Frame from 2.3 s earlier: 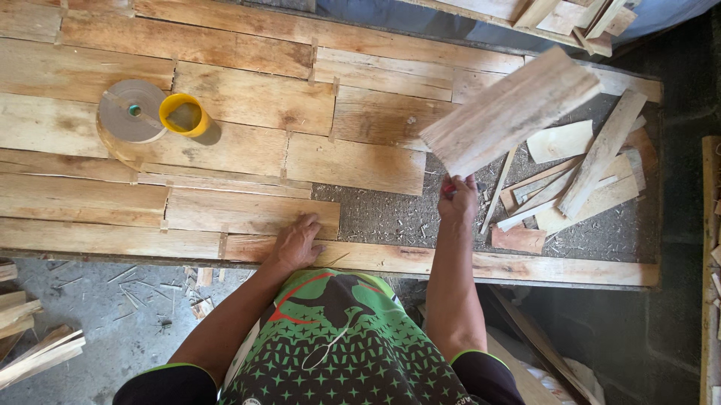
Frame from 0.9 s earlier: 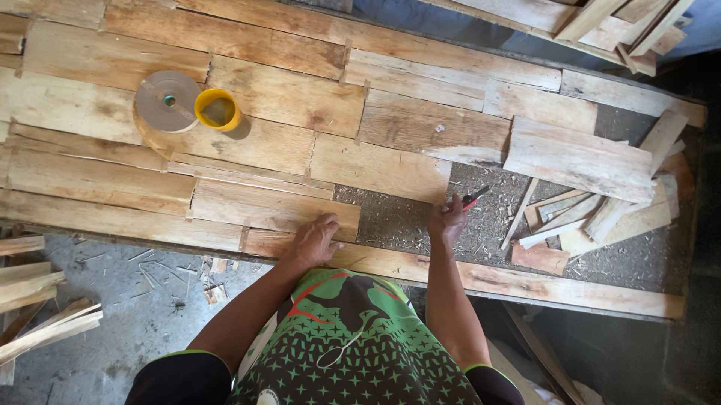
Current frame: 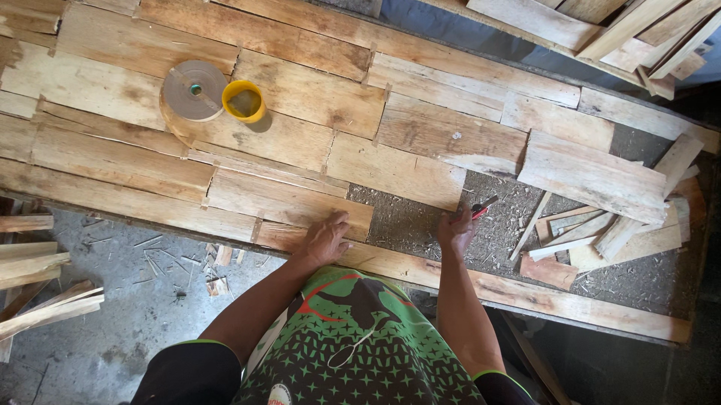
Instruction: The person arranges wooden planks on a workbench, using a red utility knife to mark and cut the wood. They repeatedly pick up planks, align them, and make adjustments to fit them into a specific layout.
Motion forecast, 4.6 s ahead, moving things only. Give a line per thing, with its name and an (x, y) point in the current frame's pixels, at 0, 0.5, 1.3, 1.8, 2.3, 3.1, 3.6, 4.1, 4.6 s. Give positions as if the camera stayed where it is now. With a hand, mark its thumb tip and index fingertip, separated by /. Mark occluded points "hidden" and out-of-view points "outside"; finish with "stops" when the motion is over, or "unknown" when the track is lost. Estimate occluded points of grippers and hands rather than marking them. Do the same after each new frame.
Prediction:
red utility knife: (480, 209) (472, 213) (445, 250) (453, 277) (460, 271) (519, 338) outside outside outside
left hand: (348, 248)/(342, 227) (347, 243)/(342, 221) (357, 238)/(347, 226) (358, 244)/(355, 229) (375, 246)/(378, 220) (430, 296)/(454, 279) (444, 295)/(458, 278) (452, 292)/(463, 277) (455, 294)/(462, 279)
right hand: (445, 217)/(464, 203) (443, 219)/(455, 210) (429, 263)/(430, 252) (437, 284)/(438, 272) (450, 280)/(476, 271) (519, 329)/(515, 329) (619, 400)/(625, 396) outside outside

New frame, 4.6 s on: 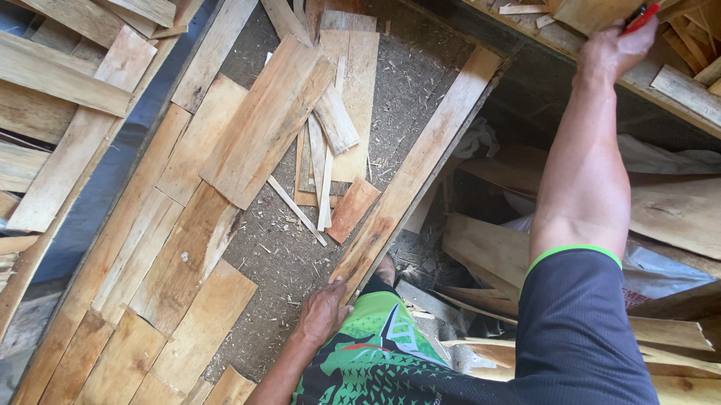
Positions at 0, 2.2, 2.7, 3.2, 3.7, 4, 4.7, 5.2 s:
red utility knife: (641, 18) hidden hidden hidden outside outside outside outside
left hand: (352, 309)/(344, 288) (350, 302)/(341, 279) (354, 301)/(343, 281) (351, 299)/(340, 280) (353, 301)/(342, 280) (358, 302)/(345, 285) (361, 302)/(352, 278) (363, 302)/(353, 275)

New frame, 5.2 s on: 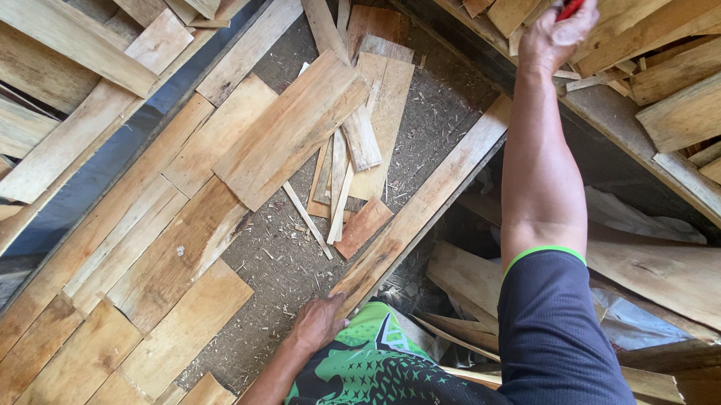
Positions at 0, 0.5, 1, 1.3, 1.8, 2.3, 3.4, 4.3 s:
red utility knife: (570, 9) (635, 30) (641, 17) (652, 23) (628, 116) (385, 247) (298, 300) (278, 331)
long wooden plank with a split end: (620, 20) (620, 20) (587, 7) (601, 7) (608, 83) (310, 279) outside outside
left hand: (348, 325)/(340, 295) (347, 325)/(341, 297) (348, 324)/(343, 296) (348, 324)/(341, 295) (352, 317)/(344, 290) (273, 293)/(273, 278) (236, 373)/(229, 353) (173, 391)/(180, 381)
right hand: (561, 6)/outside (617, 32)/(659, 23) (616, 18)/(642, 11) (636, 17)/(660, 12) (615, 94)/(636, 90) (361, 247)/(372, 246) (300, 315)/(290, 304) (279, 342)/(272, 330)

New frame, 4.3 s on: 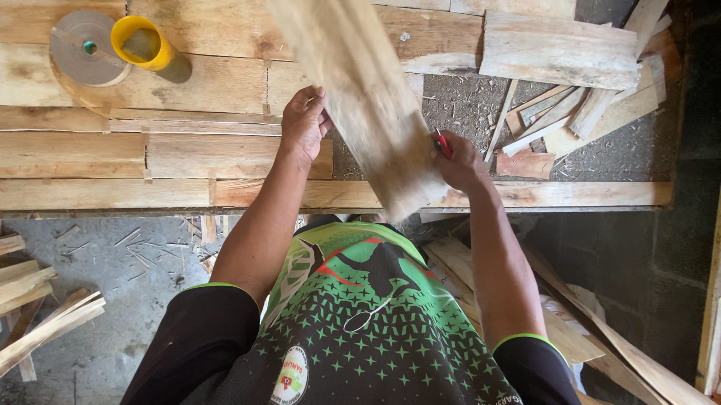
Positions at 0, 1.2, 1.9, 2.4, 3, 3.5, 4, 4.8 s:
red utility knife: (443, 145) (464, 152) (461, 150) (471, 147) (477, 145) (472, 148) (469, 146) (340, 126)
long wooden plank with a split end: (358, 90) (397, 97) (387, 112) (400, 106) (404, 104) (405, 103) (401, 101) (396, 100)
left hand: (324, 91)/(325, 92) (293, 122)/(291, 107) (291, 129)/(293, 127) (298, 131)/(299, 128) (304, 129)/(304, 130) (305, 128)/(302, 126) (303, 125)/(300, 124) (301, 123)/(299, 122)
right hand: (434, 153)/(432, 142) (452, 140)/(455, 138) (442, 146)/(447, 146) (455, 141)/(458, 140) (457, 139)/(457, 139) (454, 142)/(457, 144) (451, 141)/(452, 144) (350, 127)/(350, 125)

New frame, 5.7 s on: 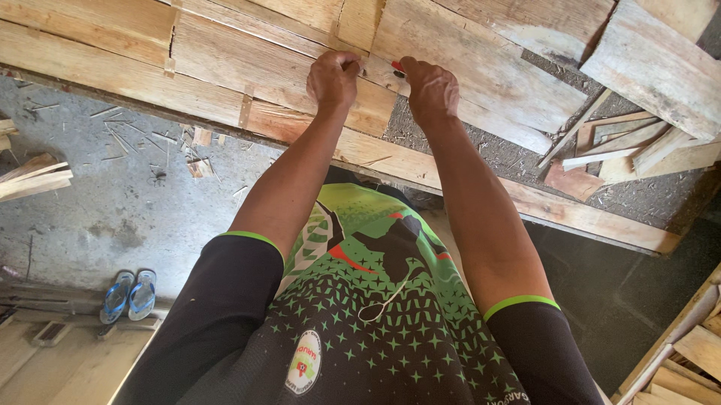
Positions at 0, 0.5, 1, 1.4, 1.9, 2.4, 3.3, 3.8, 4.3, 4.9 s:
red utility knife: (399, 68) (393, 64) (405, 54) (430, 52) outside outside outside outside outside outside
long wooden plank with a split end: (473, 73) (475, 69) (478, 68) (497, 63) (500, 83) (493, 64) (481, 57) (473, 58) (474, 59) (481, 60)
left hand: (360, 62)/(358, 64) (360, 62)/(357, 65) (397, 86)/(377, 72) (455, 92)/(451, 83) (477, 38)/(480, 49) (474, 131)/(452, 113) (435, 145)/(454, 98) (431, 150)/(464, 96) (436, 146)/(466, 96) (438, 145)/(466, 97)
right hand: (416, 75)/(408, 69) (410, 79)/(407, 67) (422, 70)/(420, 59) (445, 76)/(445, 54) outside outside outside outside (493, 2)/outside (490, 17)/outside

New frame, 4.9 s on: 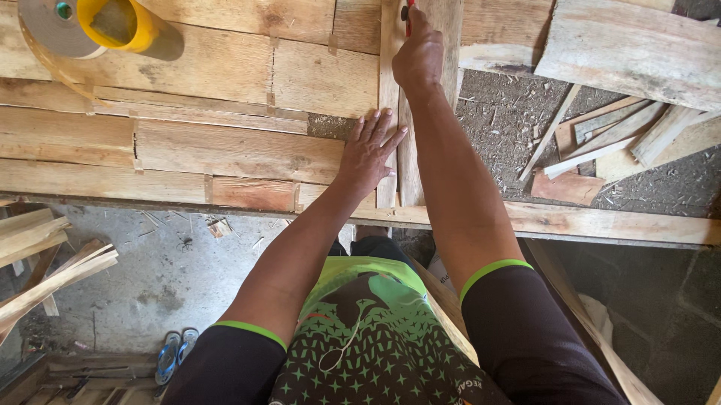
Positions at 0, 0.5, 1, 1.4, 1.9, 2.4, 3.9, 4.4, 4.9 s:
red utility knife: (408, 12) (407, 36) (408, 55) (408, 69) (408, 85) (408, 102) (410, 127) (406, 131) (406, 138)
left hand: (395, 174)/(407, 125) (393, 172)/(408, 125) (393, 173)/(406, 127) (392, 171)/(402, 127) (393, 171)/(404, 125) (394, 169)/(405, 126) (377, 141)/(399, 100) (380, 119)/(410, 83) (389, 107)/(413, 87)
right hand: (413, 42)/(412, 11) (414, 62)/(413, 37) (415, 84)/(414, 58) (409, 97)/(414, 68) (412, 113)/(413, 84) (408, 127)/(411, 100) (418, 154)/(414, 132) (412, 158)/(409, 133) (411, 164)/(410, 140)

